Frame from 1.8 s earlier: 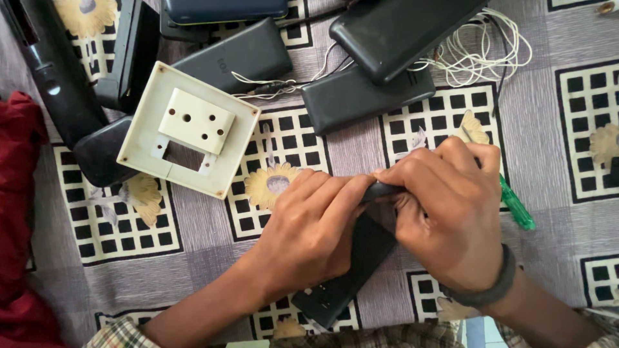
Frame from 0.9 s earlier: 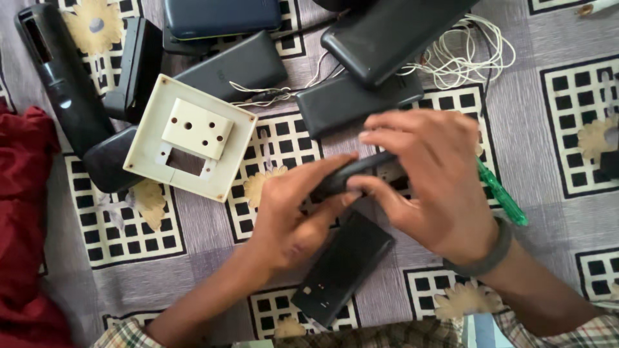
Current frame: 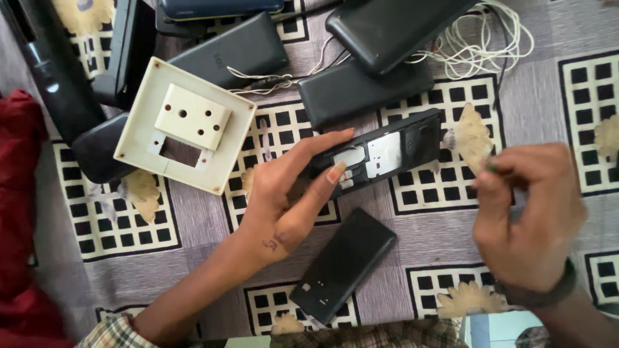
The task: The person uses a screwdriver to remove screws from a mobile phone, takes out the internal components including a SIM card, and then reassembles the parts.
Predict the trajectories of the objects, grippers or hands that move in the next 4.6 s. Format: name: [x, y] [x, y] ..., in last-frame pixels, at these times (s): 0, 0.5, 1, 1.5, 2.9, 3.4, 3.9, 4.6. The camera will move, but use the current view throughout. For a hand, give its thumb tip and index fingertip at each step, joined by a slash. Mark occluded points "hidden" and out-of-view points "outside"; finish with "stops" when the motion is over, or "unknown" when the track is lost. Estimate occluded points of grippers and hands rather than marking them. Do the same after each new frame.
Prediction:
black mobile phone with open back: [377, 155] [399, 155] [400, 151] [407, 155] [390, 141] [406, 125] [381, 120] [369, 101]
green screwdriver: [495, 169] [434, 184] [435, 197] [427, 195] [434, 192] [431, 194] [413, 174] [398, 159]
left hand: [336, 170]/[345, 135] [348, 203]/[365, 136] [355, 193]/[361, 133] [358, 215]/[371, 137] [362, 197]/[340, 132] [364, 186]/[371, 147] [349, 183]/[346, 132] [319, 134]/[324, 101]
right hand: [476, 163]/[493, 161] [429, 202]/[417, 179] [426, 223]/[416, 196] [420, 211]/[417, 192] [422, 220]/[418, 195] [424, 224]/[415, 190] [413, 202]/[403, 173] [386, 177]/[381, 156]

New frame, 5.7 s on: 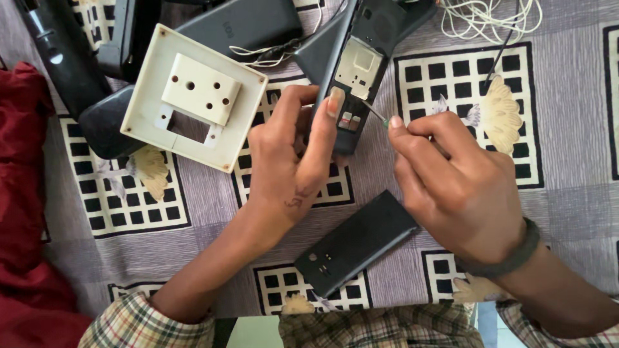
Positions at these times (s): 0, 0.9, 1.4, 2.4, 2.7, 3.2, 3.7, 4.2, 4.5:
black mobile phone with open back: [358, 70] [375, 84] [357, 83] [368, 103] [370, 114] [372, 122] [374, 123] [365, 111] [361, 116]
green screwdriver: [411, 137] [431, 136] [388, 163] [414, 178] [412, 186] [422, 187] [409, 199] [374, 157] hidden
left hand: [333, 103]/[326, 103] [346, 116]/[340, 95] [326, 110]/[328, 102] [342, 132]/[331, 111] [347, 139]/[332, 124] [357, 150]/[337, 145] [359, 152]/[339, 147] [355, 149]/[335, 146] [354, 143]/[333, 150]
right hand: [400, 157]/[392, 131] [422, 149]/[410, 131] [380, 186]/[375, 147] [398, 173]/[394, 150] [398, 187]/[394, 163] [411, 193]/[402, 167] [399, 195]/[394, 169] [376, 179]/[370, 170] [376, 146]/[384, 139]

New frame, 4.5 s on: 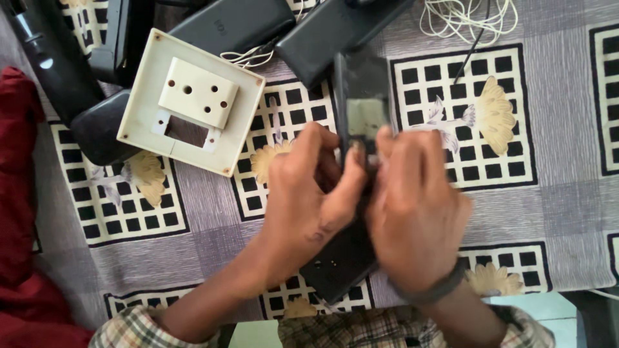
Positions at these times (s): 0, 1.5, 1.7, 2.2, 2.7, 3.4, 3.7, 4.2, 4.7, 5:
black mobile phone with open back: [365, 118] [394, 133] [385, 130] [377, 129] [375, 120] [383, 154] [338, 142] [347, 142] [353, 141] [326, 137]
green screwdriver: hidden [448, 200] [432, 205] [404, 209] [426, 195] [404, 211] [419, 226] [397, 209] [394, 203] [364, 187]
left hand: [358, 145]/[337, 152] [377, 177]/[363, 158] [369, 170]/[353, 162] [363, 163]/[338, 163] [364, 160]/[343, 154] [368, 193]/[376, 138] [332, 147]/[348, 101] [307, 143]/[353, 116] [339, 160]/[360, 104] [306, 133]/[348, 124]
right hand: [379, 147]/[387, 141] [436, 206]/[427, 185] [422, 213]/[418, 189] [391, 187]/[395, 179] [411, 190]/[412, 171] [386, 205]/[387, 184] [400, 207]/[402, 187] [394, 222]/[388, 192] [396, 227]/[385, 199] [370, 213]/[366, 196]

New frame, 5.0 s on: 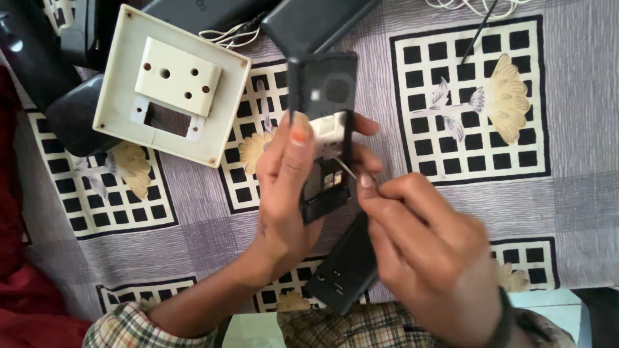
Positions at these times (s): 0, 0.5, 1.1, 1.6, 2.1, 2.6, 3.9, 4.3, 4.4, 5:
black mobile phone with open back: [324, 133] [306, 128] [330, 143] [349, 145] [341, 142] [283, 114] [338, 117] [331, 119] [330, 119] [322, 128]
green screwdriver: [366, 187] [350, 182] [362, 218] [354, 219] [360, 222] [379, 201] [385, 199] [391, 196] [391, 196] [380, 189]
left hand: [300, 130]/[349, 117] [257, 114]/[348, 136] [262, 117]/[375, 138] [291, 135]/[380, 121] [280, 119]/[375, 110] [219, 142]/[303, 83] [285, 131]/[345, 110] [280, 128]/[336, 106] [279, 126]/[339, 109] [268, 120]/[342, 119]
right hand: [372, 215]/[367, 197] [355, 203]/[349, 192] [365, 219]/[359, 193] [346, 220]/[356, 200] [359, 224]/[359, 202] [372, 201]/[375, 181] [380, 198]/[375, 184] [372, 185]/[373, 181] [371, 187]/[375, 181] [367, 183]/[370, 184]

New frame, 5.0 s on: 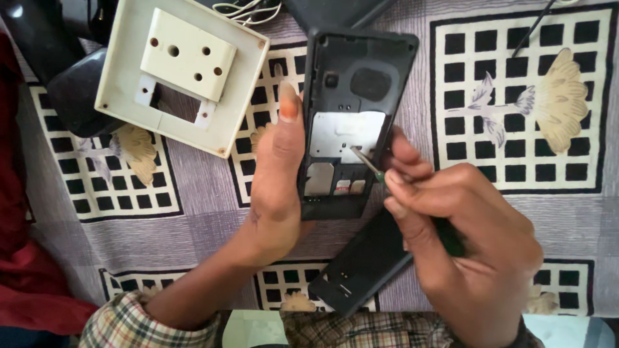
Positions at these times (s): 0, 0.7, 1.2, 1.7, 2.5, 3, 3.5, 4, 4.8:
black mobile phone with open back: [348, 129] [352, 113] [402, 149] [400, 165] [377, 139] [375, 134] [379, 144] [370, 143] [349, 139]
green screwdriver: [406, 200] [477, 181] [560, 148] [566, 204] [463, 260] [453, 263] [457, 258] [452, 251] [436, 248]
black phone back cover: [363, 263] [363, 263] [363, 263] [363, 263] [363, 263] [363, 263] [363, 263] [363, 263] [422, 204]
left hand: [288, 117]/[369, 118] [357, 140]/[366, 96] [395, 185]/[376, 139] [410, 203]/[384, 117] [392, 190]/[347, 115] [399, 191]/[344, 123] [399, 205]/[350, 130] [398, 202]/[345, 126] [395, 196]/[332, 128]
right hand: [391, 192]/[395, 193] [476, 188]/[483, 176] [550, 157]/[571, 131] [539, 179]/[544, 160] [464, 275]/[464, 265] [473, 282]/[470, 277] [479, 270]/[474, 270] [478, 265]/[458, 272] [466, 270]/[443, 266]

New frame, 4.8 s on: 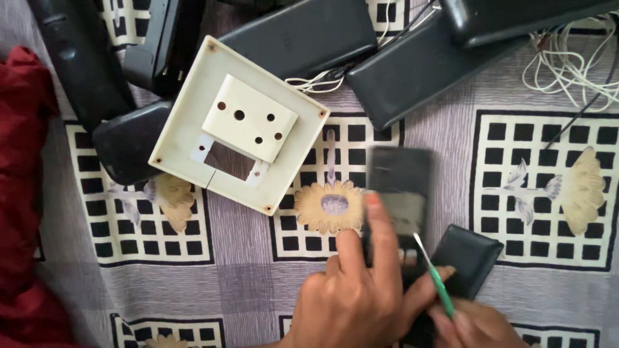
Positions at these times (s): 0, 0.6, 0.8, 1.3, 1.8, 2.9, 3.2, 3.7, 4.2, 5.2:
black mobile phone with open back: [397, 213] [402, 211] [399, 213] [400, 217] [399, 211] [398, 209] [404, 212] [420, 217] [444, 235] [445, 245]
green screwdriver: [441, 290] [451, 301] [453, 292] [447, 295] [429, 291] [422, 273] [446, 286] [468, 301] outside [432, 262]
black phone back cover: [459, 276] [475, 279] stops
left hand: [441, 273]/[381, 201] [449, 274]/[371, 201] [449, 278]/[370, 202] [443, 268]/[375, 207] [387, 251]/[370, 203] [399, 259]/[368, 197] [442, 275]/[374, 200] [437, 299]/[389, 199] [452, 304]/[481, 253] [442, 265]/[453, 258]
right hand: [471, 315]/[448, 308] [476, 330]/[467, 327] [483, 342]/[477, 316] [450, 318]/[466, 291] [450, 303]/[455, 289] [433, 295]/[432, 284] [446, 293]/[460, 281] [455, 318]/[470, 284] [497, 329]/[508, 330] [617, 240]/outside

